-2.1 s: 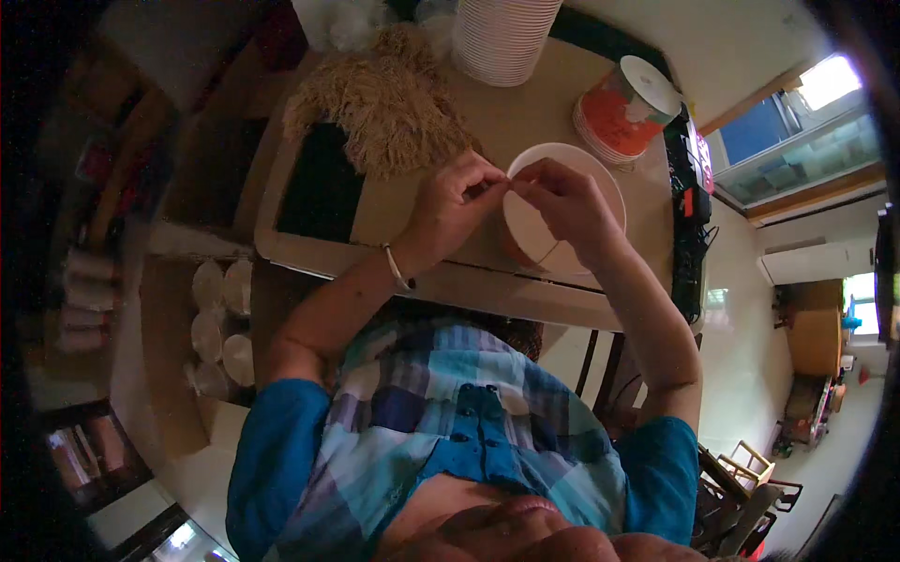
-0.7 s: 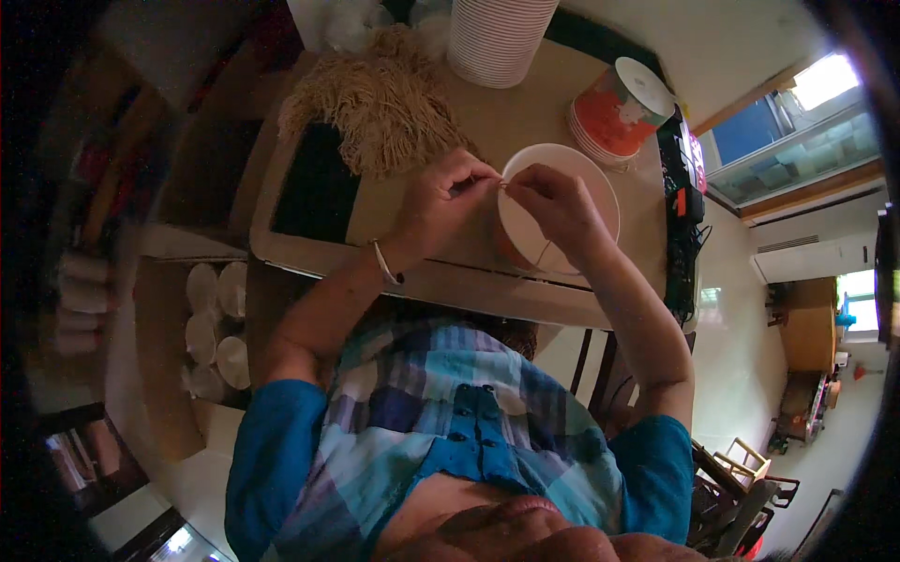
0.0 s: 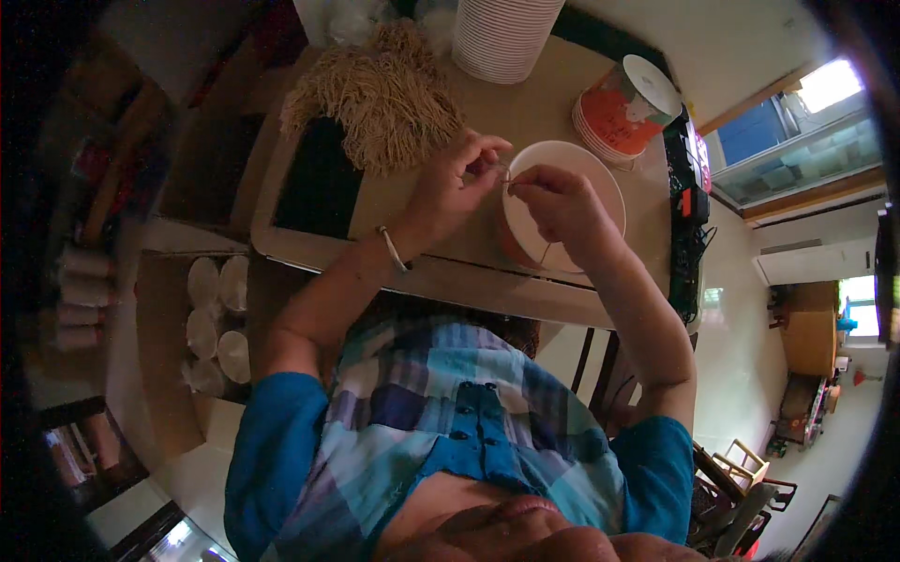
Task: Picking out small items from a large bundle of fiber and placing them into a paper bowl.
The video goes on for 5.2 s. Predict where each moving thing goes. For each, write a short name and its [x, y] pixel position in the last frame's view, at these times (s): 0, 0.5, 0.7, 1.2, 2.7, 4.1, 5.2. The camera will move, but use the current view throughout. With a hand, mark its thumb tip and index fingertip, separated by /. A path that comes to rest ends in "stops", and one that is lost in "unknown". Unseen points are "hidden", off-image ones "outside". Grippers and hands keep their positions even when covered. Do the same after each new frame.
left hand: [501, 170]/[504, 156] [497, 189]/[502, 173] [497, 192]/[503, 175] [500, 188]/[503, 177] [500, 178]/[505, 175] [506, 186]/[506, 179] [511, 183]/[509, 179]
right hand: [518, 190]/[513, 193] [522, 187]/[512, 193] [519, 187]/[511, 192] [515, 190]/[512, 187] [516, 186]/[517, 187] [521, 198]/[527, 188] [522, 191]/[526, 178]

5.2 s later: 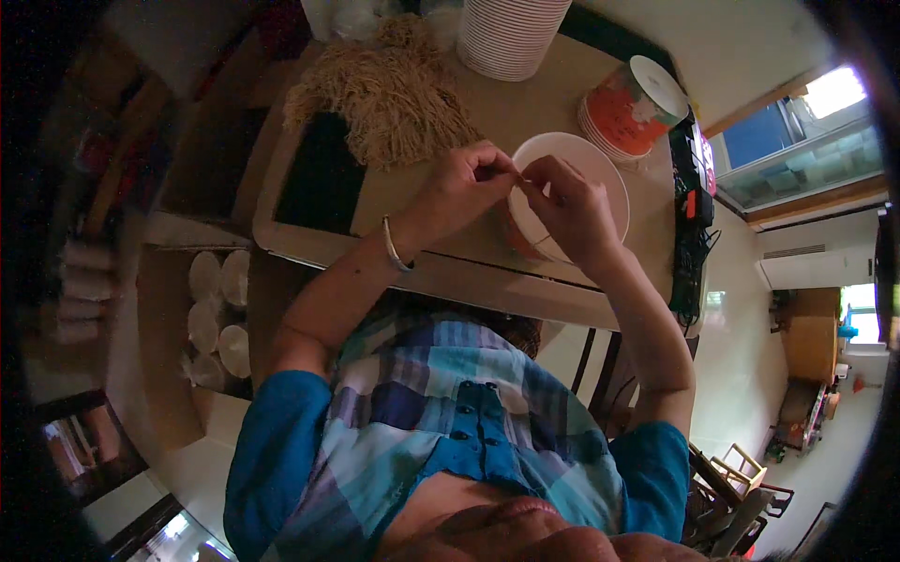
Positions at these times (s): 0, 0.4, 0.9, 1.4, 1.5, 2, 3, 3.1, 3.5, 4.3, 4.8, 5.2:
right hand: [525, 189]/[530, 176] [528, 199]/[528, 184] [533, 190]/[531, 186] [538, 179]/[536, 182] [538, 176]/[539, 173] [531, 196]/[529, 188] [533, 190]/[540, 179] [535, 188]/[541, 177] [533, 184]/[533, 174] [532, 190]/[528, 197] [534, 185]/[530, 193] [539, 200]/[543, 199]

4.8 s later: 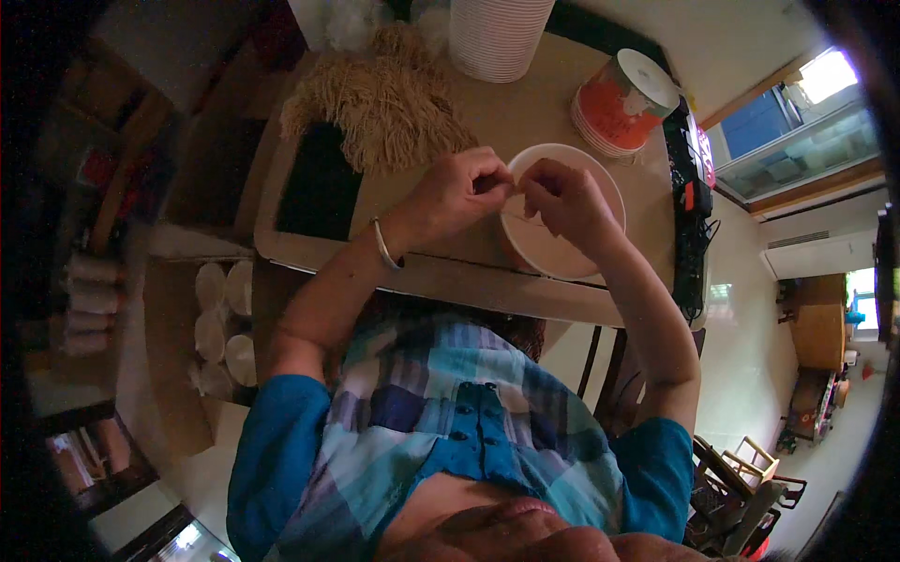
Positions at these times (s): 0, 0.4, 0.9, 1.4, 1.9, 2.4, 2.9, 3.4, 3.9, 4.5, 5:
right hand: [527, 183]/[523, 190] [532, 197]/[537, 196] [531, 195]/[534, 191] [525, 197]/[524, 188] [525, 196]/[528, 189] [524, 197]/[523, 192] [528, 198]/[530, 183] [519, 192]/[522, 184] [517, 190]/[521, 182] [517, 191]/[514, 189] [512, 182]/[506, 185]

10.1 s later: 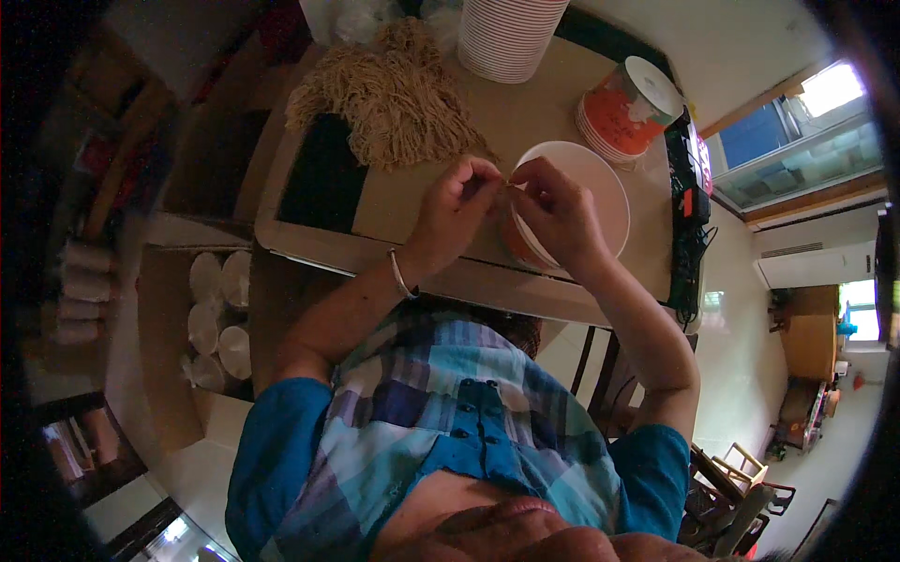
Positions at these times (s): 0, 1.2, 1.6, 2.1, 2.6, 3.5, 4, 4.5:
thin tan piece of twine: [508, 184] [520, 163] [519, 172] [525, 179] [520, 176] [524, 182] [523, 191] [511, 191]
left hand: [493, 183]/[496, 180] [506, 156]/[507, 146] [506, 187]/[509, 171] [519, 182]/[524, 172] [508, 164]/[512, 168] [510, 177]/[514, 172] [509, 195]/[515, 188] [498, 210]/[506, 199]
right hand: [516, 196]/[519, 183] [519, 182]/[518, 178] [519, 186]/[517, 188] [522, 186]/[518, 188] [533, 183]/[513, 185] stops

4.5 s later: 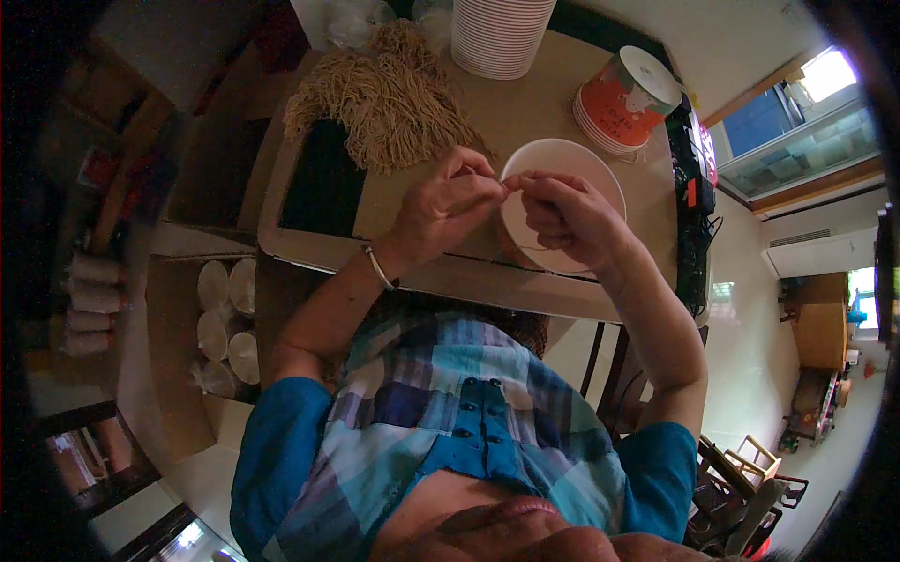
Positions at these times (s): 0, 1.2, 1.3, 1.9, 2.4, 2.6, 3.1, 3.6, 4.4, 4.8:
left hand: [495, 208]/[501, 196] [491, 204]/[489, 199] [493, 205]/[491, 200] [497, 204]/[496, 198] [500, 207]/[498, 199] [498, 206]/[498, 198] [499, 205]/[500, 197] [476, 189]/[475, 189] [491, 196]/[494, 208] [492, 203]/[490, 195]
right hand: [533, 181]/[511, 187] [515, 193]/[509, 197] [514, 194]/[509, 197] [523, 194]/[522, 184] [527, 193]/[518, 199] [528, 195]/[520, 196] [520, 192]/[518, 194] stops

